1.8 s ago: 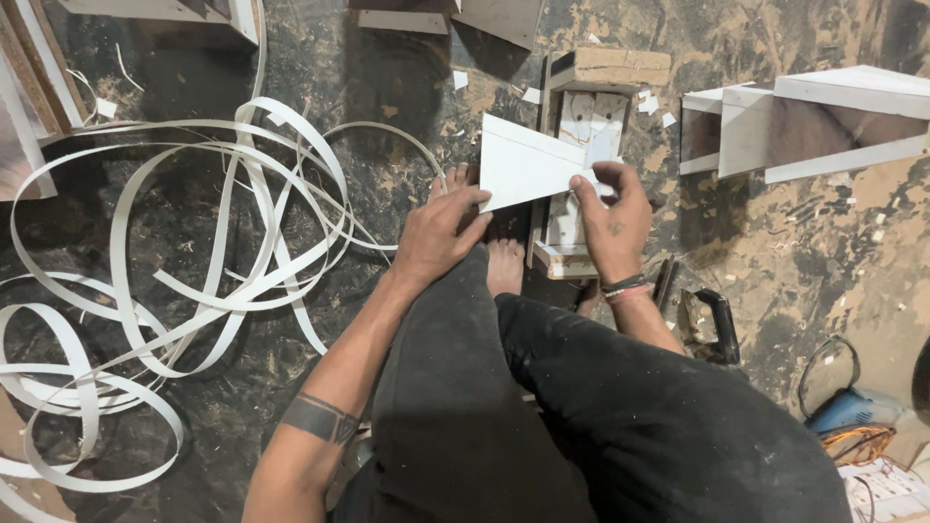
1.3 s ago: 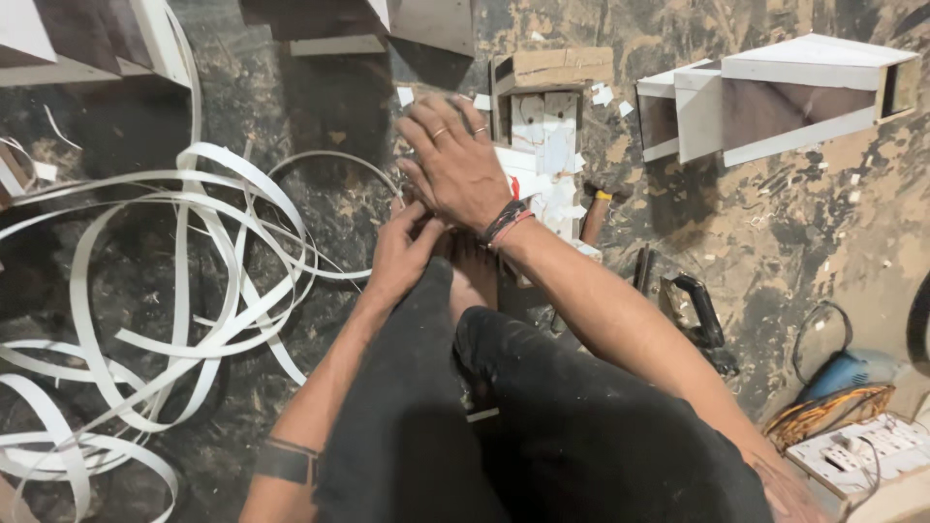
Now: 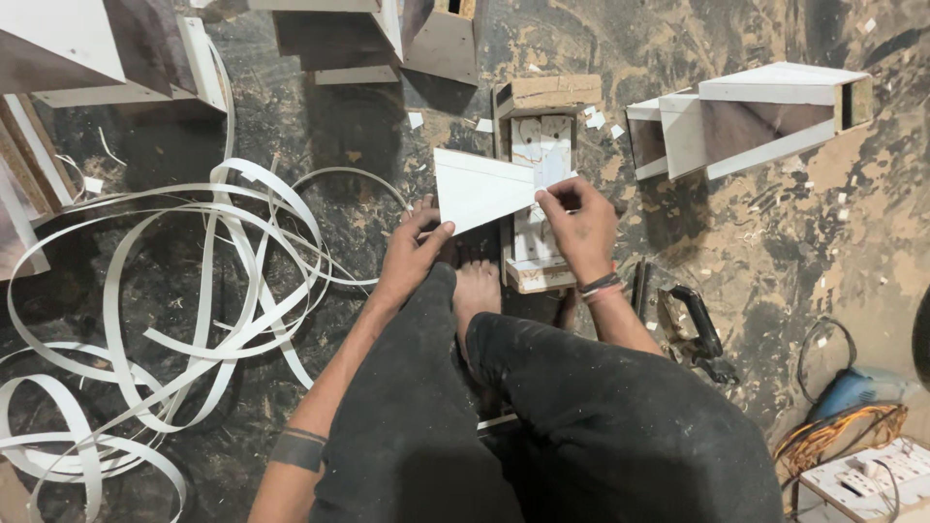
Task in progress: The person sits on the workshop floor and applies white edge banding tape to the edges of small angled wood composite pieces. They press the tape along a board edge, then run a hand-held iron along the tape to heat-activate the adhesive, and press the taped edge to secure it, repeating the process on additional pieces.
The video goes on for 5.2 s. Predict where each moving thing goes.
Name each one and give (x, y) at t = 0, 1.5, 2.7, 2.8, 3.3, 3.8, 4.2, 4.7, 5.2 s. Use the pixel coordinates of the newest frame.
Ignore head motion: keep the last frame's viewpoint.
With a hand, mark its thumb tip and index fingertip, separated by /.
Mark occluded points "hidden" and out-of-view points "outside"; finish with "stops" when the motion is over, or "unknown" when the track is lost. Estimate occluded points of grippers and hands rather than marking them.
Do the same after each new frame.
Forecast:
long white edge banding tape: (167, 312) (167, 312) (156, 318) (157, 318) (166, 306) (162, 313) (100, 326) (156, 332) (128, 297)
left hand: (449, 227)/(449, 217) (439, 214)/(442, 206) (405, 221)/(398, 219) (400, 204)/(397, 199) (456, 220)/(439, 220) (312, 171)/(320, 141) outside (193, 274)/(174, 211) (488, 234)/(494, 199)
right hand: (538, 194)/(548, 194) (531, 203)/(543, 165) (557, 204)/(553, 198) (559, 205)/(557, 196) (503, 210)/(501, 203) (570, 180)/(567, 175) (552, 193)/(551, 190) (552, 194)/(549, 189) (521, 212)/(518, 206)

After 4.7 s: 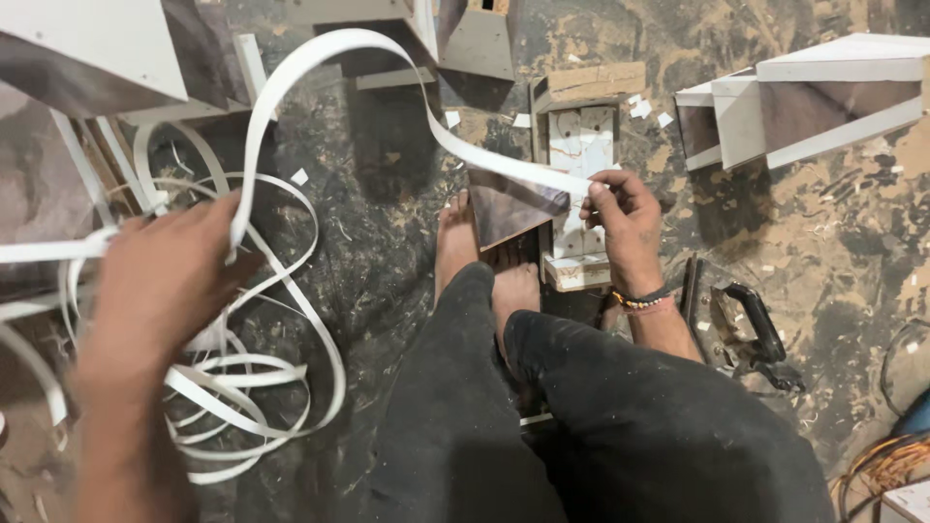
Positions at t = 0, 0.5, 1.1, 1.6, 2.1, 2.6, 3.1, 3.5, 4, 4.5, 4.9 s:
long white edge banding tape: (218, 327) (192, 298) (193, 285) (200, 285) (204, 282) (202, 290) (198, 293) (195, 294) (197, 298) (195, 304) (194, 307)
clothes iron with black handle: (734, 323) (734, 323) (734, 323) (734, 323) (732, 320) (728, 313) (633, 216) (600, 204) (538, 195) (517, 197) (500, 198)
left hand: (251, 273)/(234, 215) (526, 230)/(532, 194) (484, 178)/(490, 159) (525, 181)/(531, 166) (527, 181)/(533, 168) (525, 174)/(536, 164) (530, 174)/(537, 165) (526, 176)/(530, 160) (478, 164)/(481, 133) (476, 155)/(471, 147) (480, 156)/(473, 144)
right hand: (595, 187)/(591, 182) (561, 207)/(558, 200) (560, 186)/(568, 167) (558, 188)/(569, 168) (748, 282)/(764, 274) (749, 286)/(747, 298) (644, 191)/(664, 198) (600, 180)/(635, 188) (539, 172)/(582, 175) (520, 166)/(557, 163) (507, 149)/(553, 169)

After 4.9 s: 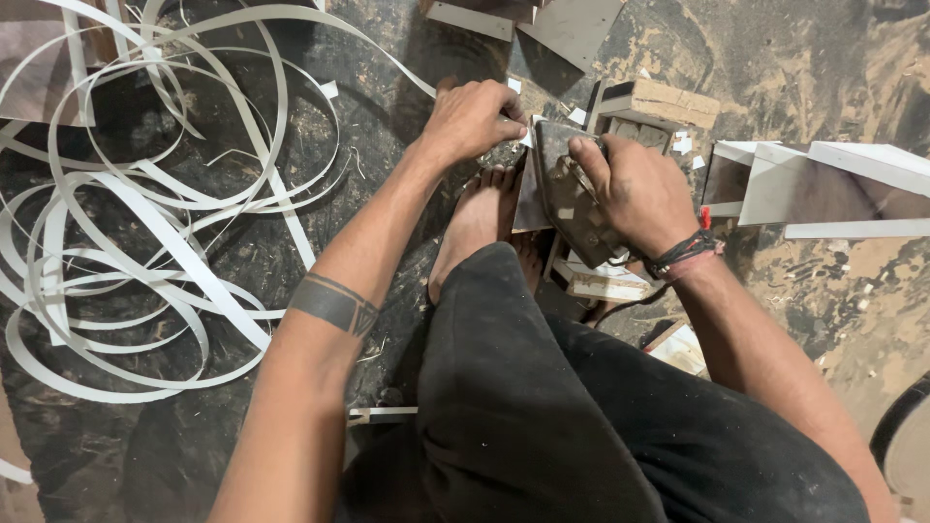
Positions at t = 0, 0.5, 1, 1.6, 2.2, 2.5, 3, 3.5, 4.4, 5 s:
clothes iron with black handle: (581, 189) (572, 189) (563, 200) (565, 205) (564, 204) (566, 203) (609, 220) (701, 299) (723, 353) (723, 353)
left hand: (521, 136)/(517, 122) (524, 135)/(519, 122) (527, 136)/(521, 122) (535, 125)/(528, 121) (459, 153)/(468, 126) (507, 123)/(516, 105) (540, 141)/(539, 129) (548, 172)/(560, 145) (545, 164)/(554, 149) (535, 153)/(541, 133)
right hand: (575, 141)/(604, 175) (578, 136)/(598, 172) (580, 133)/(591, 188) (578, 131)/(589, 189) (575, 132)/(590, 187) (579, 133)/(591, 174) (620, 166)/(626, 188) (714, 269)/(706, 289) (586, 187)/(601, 161) (586, 183)/(591, 168)

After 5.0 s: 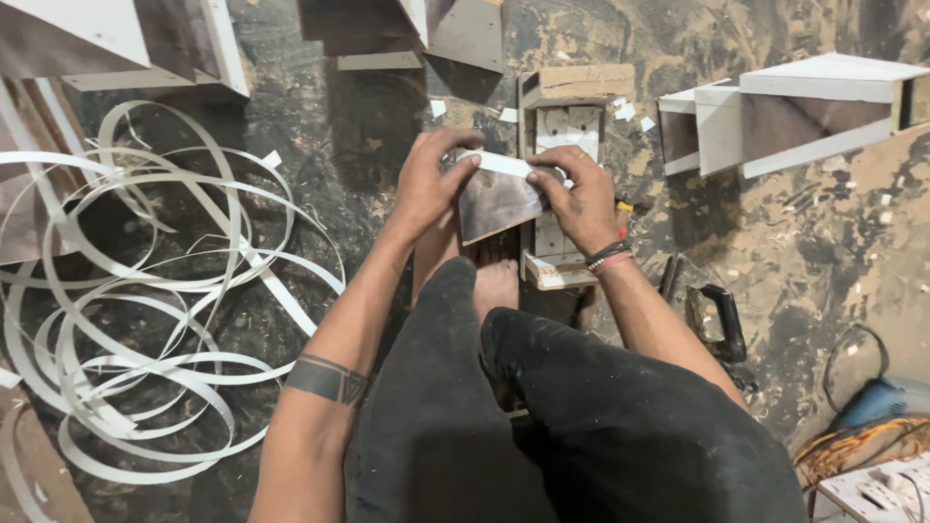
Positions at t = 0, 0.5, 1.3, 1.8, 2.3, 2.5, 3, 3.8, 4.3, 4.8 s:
long white edge banding tape: (167, 283) (167, 283) (167, 283) (167, 283) (167, 283) (167, 283) (167, 283) (167, 283) (131, 306) (120, 316)
left hand: (476, 163)/(477, 142) (459, 158)/(459, 151) (466, 157)/(468, 151) (460, 155)/(460, 147) (461, 151)/(459, 145) (461, 152)/(459, 144) (462, 154)/(468, 147) (439, 171)/(443, 155) (309, 209)/(315, 198) (376, 238)/(399, 196)
right hand: (532, 177)/(533, 161) (451, 121)/(470, 137) (512, 114)/(521, 153) (585, 143)/(577, 161) (549, 183)/(566, 183) (560, 169)/(564, 176) (535, 128)/(543, 137) (567, 116)/(572, 128) (628, 168)/(605, 190) (519, 214)/(506, 204)

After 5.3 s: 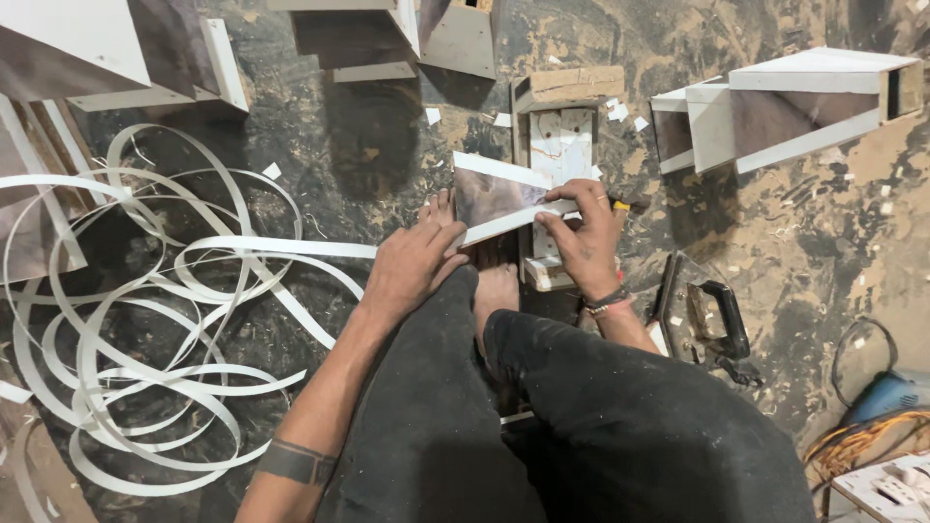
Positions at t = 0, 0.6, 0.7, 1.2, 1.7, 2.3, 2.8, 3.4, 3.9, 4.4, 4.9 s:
clothes iron with black handle: (705, 315) (705, 315) (705, 315) (705, 315) (705, 315) (705, 315) (688, 302) (572, 238) (517, 240) (473, 254) (483, 255)
left hand: (465, 259)/(463, 231) (462, 239)/(461, 218) (458, 244)/(456, 226) (461, 254)/(453, 223) (487, 238)/(488, 222) (494, 239)/(486, 223) (499, 231)/(494, 213) (501, 230)/(497, 214) (495, 236)/(481, 219) (467, 236)/(459, 223) (462, 233)/(459, 232)
right hand: (541, 217)/(551, 200) (544, 212)/(546, 201) (543, 218)/(545, 203) (546, 216)/(546, 204) (550, 215)/(553, 202) (722, 269)/(737, 264) (719, 275)/(716, 288) (601, 214)/(638, 215) (547, 210)/(584, 205) (493, 214)/(530, 209) (486, 207)/(521, 216)

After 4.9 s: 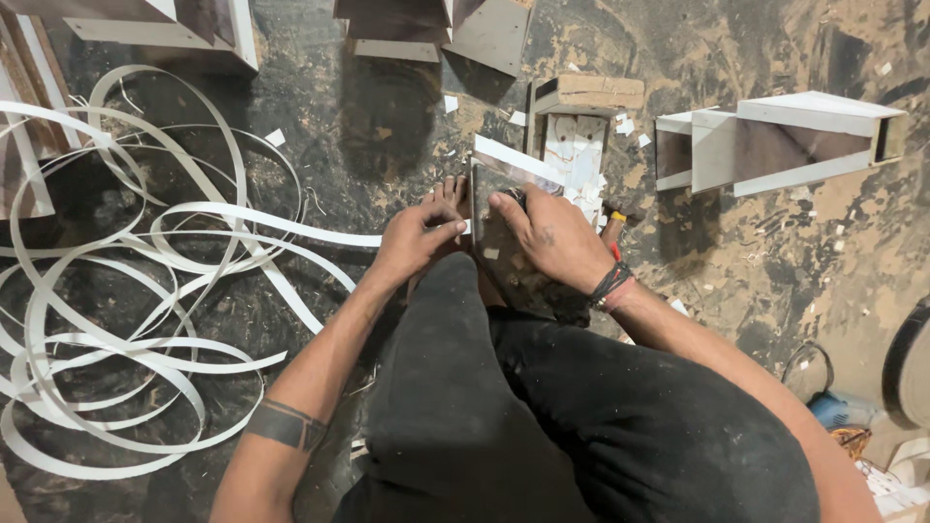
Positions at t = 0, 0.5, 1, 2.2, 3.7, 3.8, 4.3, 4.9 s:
small trapezoid laminated wood piece: (514, 166) (514, 166) (514, 166) (514, 166) (514, 166) (514, 166) (515, 185) (513, 184)
long white edge banding tape: (148, 269) (145, 272) (149, 271) (145, 273) (268, 230) (242, 234) (154, 256) (150, 262)
clothes iron with black handle: (516, 244) (515, 247) (519, 248) (525, 246) (674, 332) (680, 333) (705, 334) (705, 334)
right hand: (497, 202)/(526, 215) (500, 201)/(527, 214) (500, 200)/(530, 218) (499, 206)/(533, 208) (675, 313)/(676, 319) (675, 305)/(691, 301) (537, 220)/(548, 169) (544, 205)/(549, 168)

